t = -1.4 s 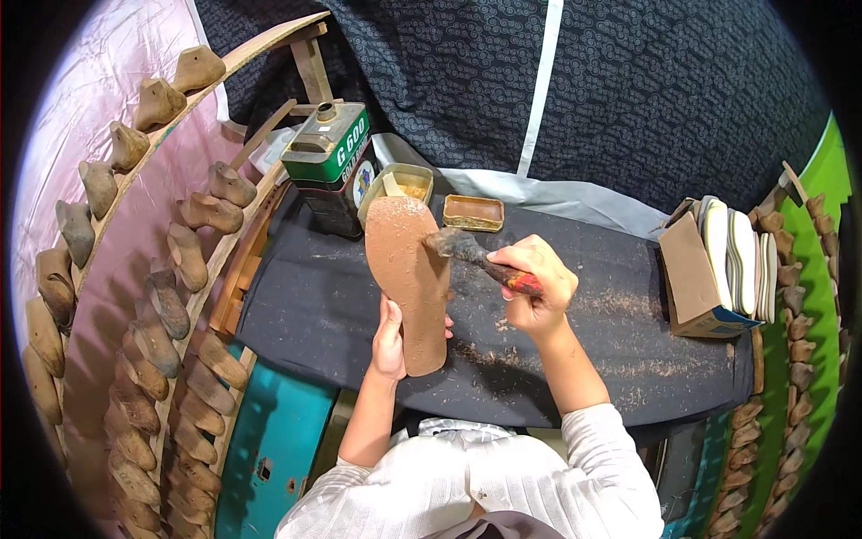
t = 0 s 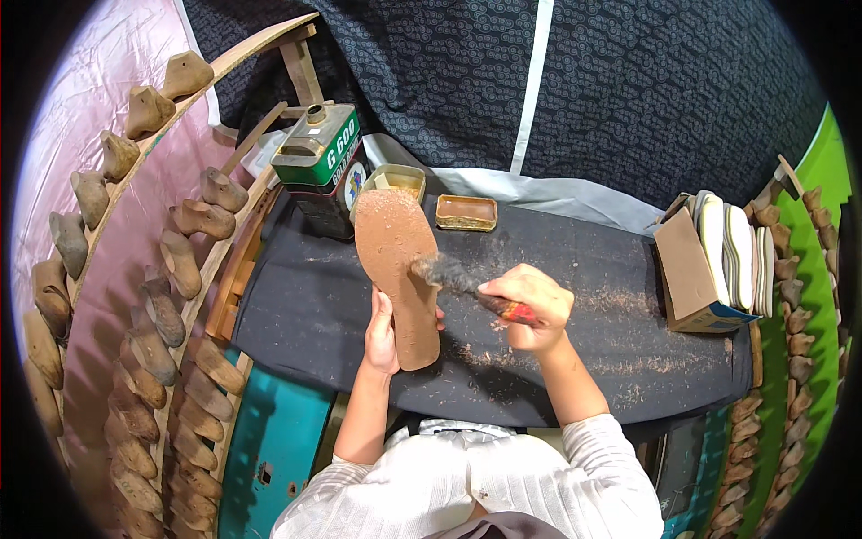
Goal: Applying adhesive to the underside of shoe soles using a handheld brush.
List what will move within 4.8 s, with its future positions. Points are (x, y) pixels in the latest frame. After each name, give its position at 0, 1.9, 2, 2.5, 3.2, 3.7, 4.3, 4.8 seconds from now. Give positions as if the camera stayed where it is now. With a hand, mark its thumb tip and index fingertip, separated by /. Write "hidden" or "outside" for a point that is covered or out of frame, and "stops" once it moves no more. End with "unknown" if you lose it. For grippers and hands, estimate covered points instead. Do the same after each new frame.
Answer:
brown shoe sole: (401, 272) (392, 265) (397, 269) (399, 270) (375, 264) (381, 257) (371, 258) (365, 257)
glue brush with red handle: (471, 290) (444, 282) (440, 277) (428, 279) (439, 307) (425, 306) (412, 318) (416, 334)
left hand: (378, 291)/(398, 266) (366, 287)/(381, 259) (372, 287)/(389, 261) (376, 289)/(392, 263) (356, 281)/(367, 250) (365, 275)/(375, 244) (356, 275)/(372, 247) (348, 275)/(363, 245)
right hand: (492, 305)/(484, 283) (465, 309)/(458, 283) (463, 304)/(452, 281) (455, 306)/(442, 289) (452, 318)/(443, 304) (432, 332)/(427, 307) (427, 349)/(416, 330) (429, 358)/(421, 345)

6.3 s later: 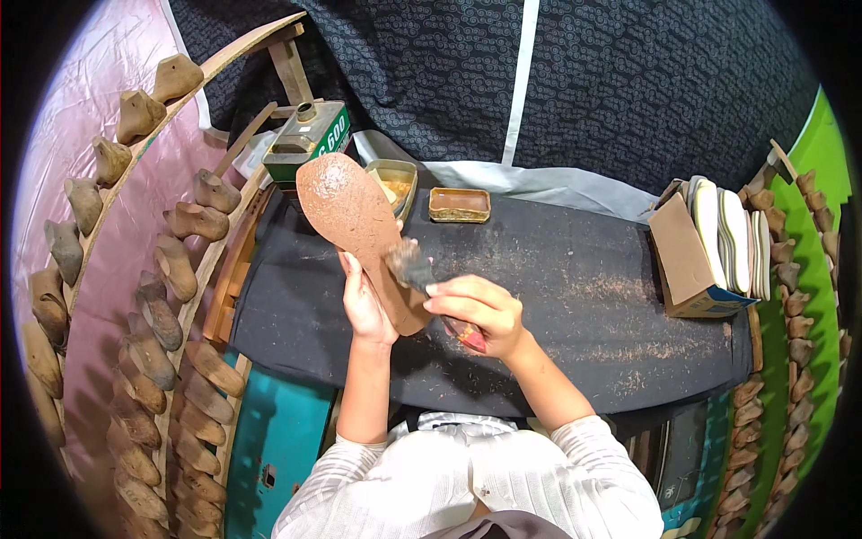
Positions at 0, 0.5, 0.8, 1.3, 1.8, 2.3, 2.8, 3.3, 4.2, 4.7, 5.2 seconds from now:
brown shoe sole: (362, 236) (356, 235) (355, 238) (351, 238) (350, 238) (358, 242) (357, 248) (363, 262) (389, 261) (418, 262) (452, 327)
glue brush with red handle: (434, 294) (433, 300) (454, 323) (456, 324) (459, 329) (458, 325) (450, 343) (481, 201) (489, 212) (480, 215) (480, 215)
left hand: (344, 253)/(366, 221) (339, 251)/(350, 218) (334, 252)/(345, 220) (330, 251)/(345, 221) (330, 253)/(346, 223) (339, 256)/(355, 227) (339, 261)/(354, 233) (341, 278)/(356, 249) (368, 275)/(381, 250) (400, 284)/(400, 262) (448, 353)/(425, 333)
right hand: (443, 321)/(435, 303) (445, 330)/(437, 314) (465, 333)/(453, 320) (474, 333)/(458, 323) (473, 343)/(457, 330) (474, 337)/(458, 327) (459, 354)/(447, 342) (495, 204)/(490, 196) (500, 219)/(506, 209) (455, 281)/(453, 258) (485, 337)/(474, 319)

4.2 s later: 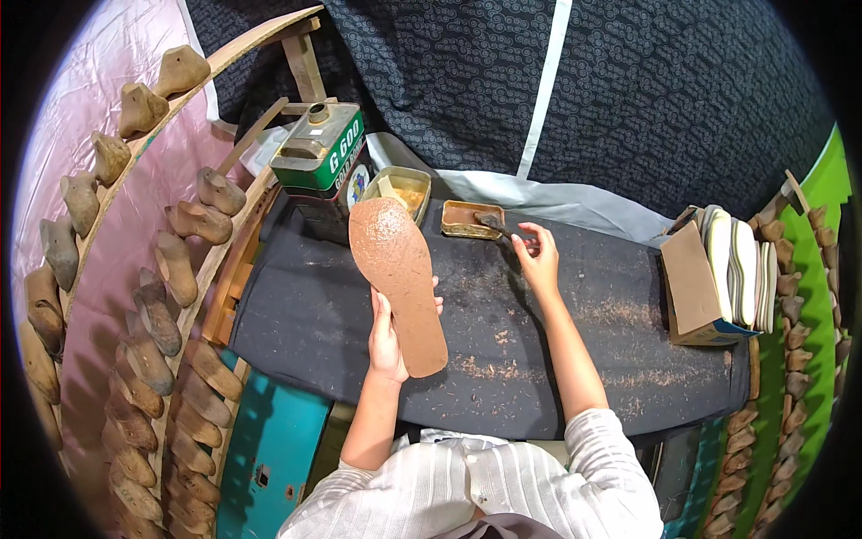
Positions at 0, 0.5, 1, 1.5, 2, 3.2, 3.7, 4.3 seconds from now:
brown shoe sole: (400, 279) (430, 282) (462, 351) (456, 474) outside outside outside outside
left hand: (378, 293)/(392, 266) (411, 305)/(411, 280) (457, 379)/(434, 355) (468, 498)/(430, 484) outside outside outside outside
right hand: (515, 238)/(522, 227) (468, 304)/(467, 279) (494, 364)/(484, 344) (487, 468)/(470, 452) outside outside (345, 537)/(323, 535) (338, 537)/(320, 535)

